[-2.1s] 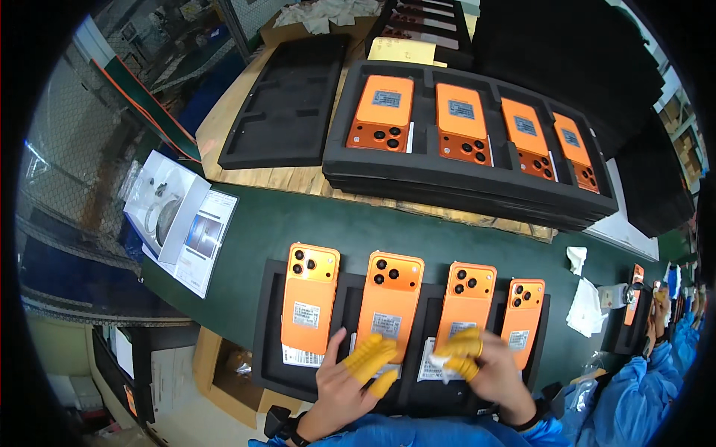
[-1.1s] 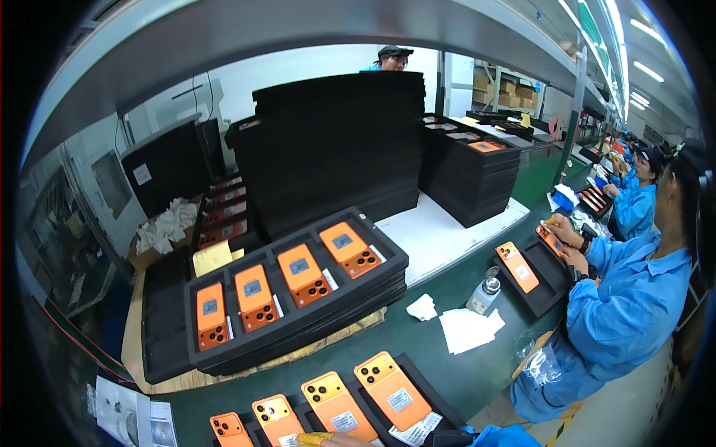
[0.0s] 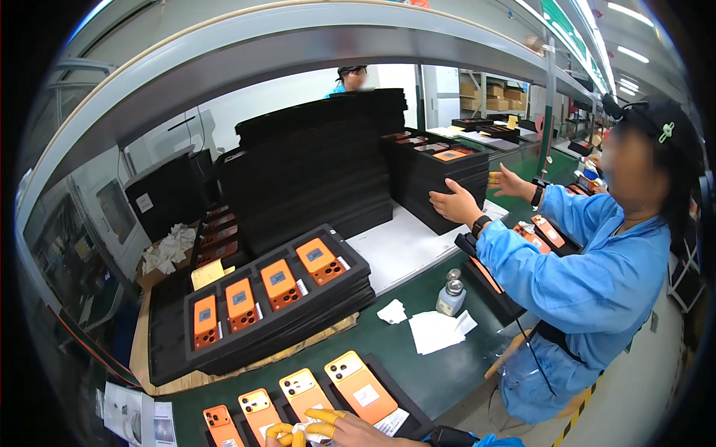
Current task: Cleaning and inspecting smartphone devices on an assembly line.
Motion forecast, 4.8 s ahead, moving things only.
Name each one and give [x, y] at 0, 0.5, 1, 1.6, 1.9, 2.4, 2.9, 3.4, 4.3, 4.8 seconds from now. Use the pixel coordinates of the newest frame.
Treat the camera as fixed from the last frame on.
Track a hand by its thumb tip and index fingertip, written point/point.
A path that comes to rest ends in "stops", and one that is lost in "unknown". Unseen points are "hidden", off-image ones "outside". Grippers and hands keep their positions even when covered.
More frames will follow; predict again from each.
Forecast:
crumpled white cleaning wipe: [300, 432] outside [225, 415] [235, 421] [234, 415] [231, 417] [232, 418] [223, 411] [246, 421] [249, 414]
left hand: [297, 433]/[292, 428] outside outside outside outside stops
right hand: [324, 437]/[321, 428] outside [231, 419]/[218, 411] [251, 429]/[226, 421] [249, 420]/[226, 415] [239, 412]/[221, 414] [239, 415]/[224, 412] [233, 412]/[221, 408] [257, 418]/[238, 420] [259, 416]/[243, 414]

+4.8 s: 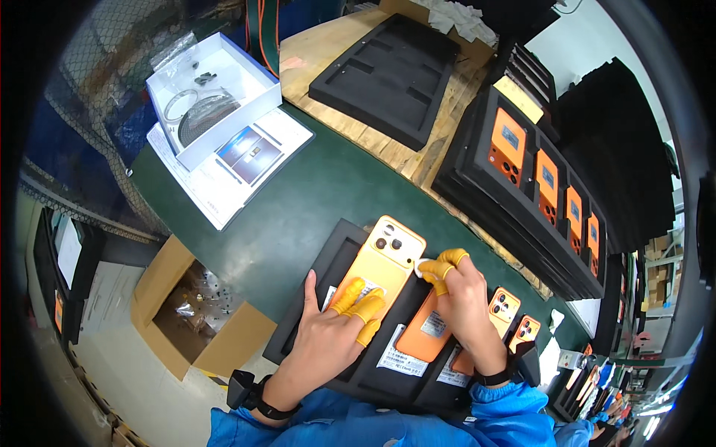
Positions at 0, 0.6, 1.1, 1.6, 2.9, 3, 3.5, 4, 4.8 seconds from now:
crumpled white cleaning wipe: [421, 267] [508, 311] [547, 330] stops
crumpled white cleaning wipe: [556, 321] [556, 321] [556, 321] [541, 311] [583, 360] [580, 354] [529, 334] [515, 326] [522, 337]
left hand: [364, 325]/[367, 308] [362, 315]/[370, 299] [325, 292]/[328, 272] [425, 361]/[436, 345] [485, 361]/[486, 348] [482, 363]/[484, 354] [478, 391]/[485, 380] [469, 394]/[469, 384] [472, 393]/[471, 387]
right hand: [433, 284]/[422, 266] [394, 289]/[406, 276] [540, 340]/[548, 333] [536, 315]/[543, 314] [579, 371]/[585, 364] [577, 367]/[581, 361] [523, 350]/[534, 335] [506, 350]/[520, 328] [518, 355]/[526, 336]

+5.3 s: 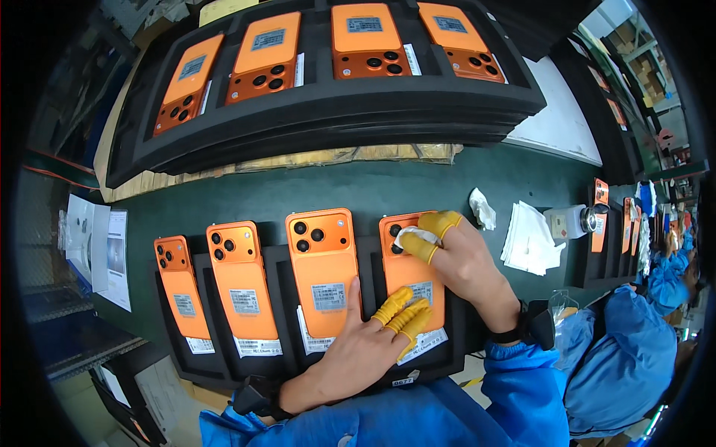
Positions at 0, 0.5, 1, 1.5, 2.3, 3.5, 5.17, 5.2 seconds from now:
crumpled white cleaning wipe: [409, 236] [427, 258] [446, 251] [423, 215] [420, 223] [384, 243] [324, 232] [324, 233]
left hand: [396, 344]/[408, 321] [397, 344]/[411, 319] [402, 344]/[413, 321] [397, 339]/[416, 310] [396, 337]/[408, 316] [346, 343]/[345, 315] [345, 343]/[350, 319] [344, 342]/[350, 319]
right hand: [424, 253]/[410, 233] [442, 272]/[426, 257] [459, 266]/[440, 251] [425, 236]/[431, 222] [435, 236]/[431, 223] [403, 256]/[397, 233] [357, 238]/[325, 223] [357, 240]/[324, 226]

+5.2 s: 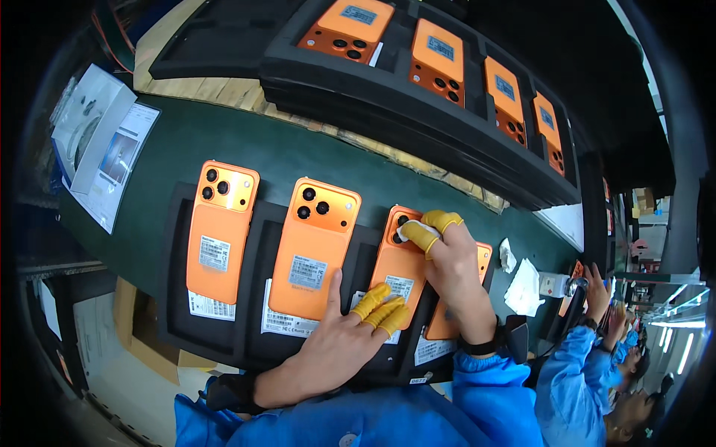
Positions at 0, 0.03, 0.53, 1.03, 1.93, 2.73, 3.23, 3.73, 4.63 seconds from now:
crumpled white cleaning wipe: [407, 231] [407, 232] [412, 241] [439, 235] [326, 199] [334, 207] [341, 215] stops
clear plastic bag: [526, 357] [526, 357] [526, 357] [526, 357] [526, 357] [526, 357] [526, 357] [535, 356] [136, 321]
left hand: [374, 337]/[385, 316] [374, 336]/[385, 316] [375, 337]/[386, 318] [369, 337]/[381, 322] [320, 313]/[318, 292] [315, 306]/[321, 282] [273, 287]/[279, 263] [303, 320]/[308, 297] [143, 334]/[133, 326]
right hand: [424, 245]/[412, 223] [423, 247]/[410, 225] [427, 261]/[415, 242] [434, 237]/[448, 234] [356, 212]/[336, 193] [360, 235]/[342, 209] [466, 333]/[526, 291] [521, 369]/[540, 357] [387, 353]/[377, 292]

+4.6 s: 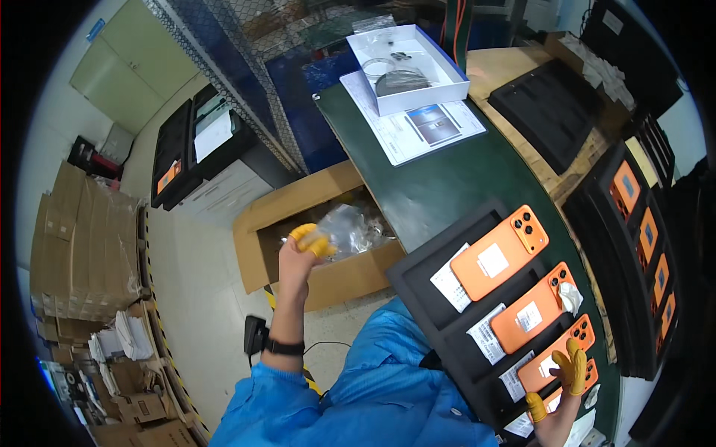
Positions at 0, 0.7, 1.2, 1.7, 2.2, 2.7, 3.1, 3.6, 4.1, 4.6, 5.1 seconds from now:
crumpled white cleaning wipe: [569, 297] [569, 297] [558, 288] [556, 306] [578, 294] [532, 226] [527, 240] [532, 228] [534, 221] [525, 228] [514, 234]
left hand: [323, 242]/[316, 228] [450, 274]/[463, 257] [499, 357]/[501, 344] [498, 363]/[520, 343] [498, 365]/[514, 342] [489, 306]/[499, 278] [483, 302]/[493, 282] [485, 305]/[489, 288] [482, 309]/[491, 291] [482, 303]/[478, 294] [482, 304]/[486, 290]
right hand: [533, 394]/[571, 347] [569, 326]/[592, 304] [556, 315]/[563, 287] [553, 331]/[556, 304] [573, 304]/[580, 299] [541, 248]/[541, 226] [534, 261]/[526, 237] [543, 250]/[541, 228] [548, 237]/[542, 220] [537, 246]/[531, 228] [522, 259]/[517, 235]

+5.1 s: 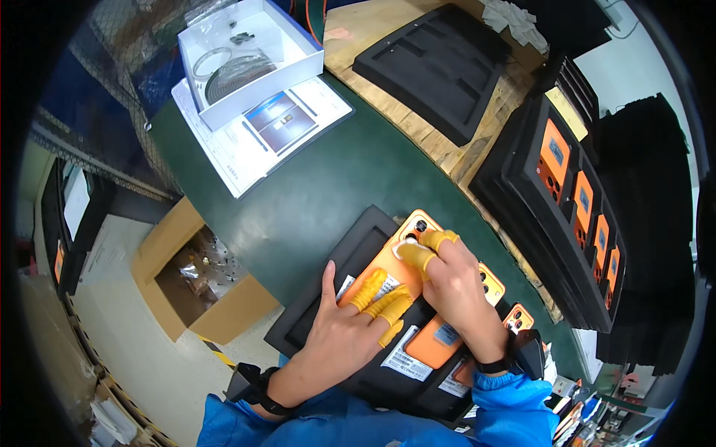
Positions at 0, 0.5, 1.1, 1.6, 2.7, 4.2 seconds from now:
crumpled white cleaning wipe: [402, 248] [434, 241] [411, 215] [428, 233] [445, 251] hidden
left hand: [386, 328]/[386, 312] [384, 332]/[389, 306] [377, 326]/[386, 303] [384, 322]/[389, 297] [386, 321]/[381, 310] [248, 234]/[252, 213]
right hand: [420, 270]/[406, 248] [455, 258]/[448, 237] [439, 230]/[430, 211] [450, 252]/[445, 238] [463, 267]/[452, 248] [545, 376]/[553, 370]

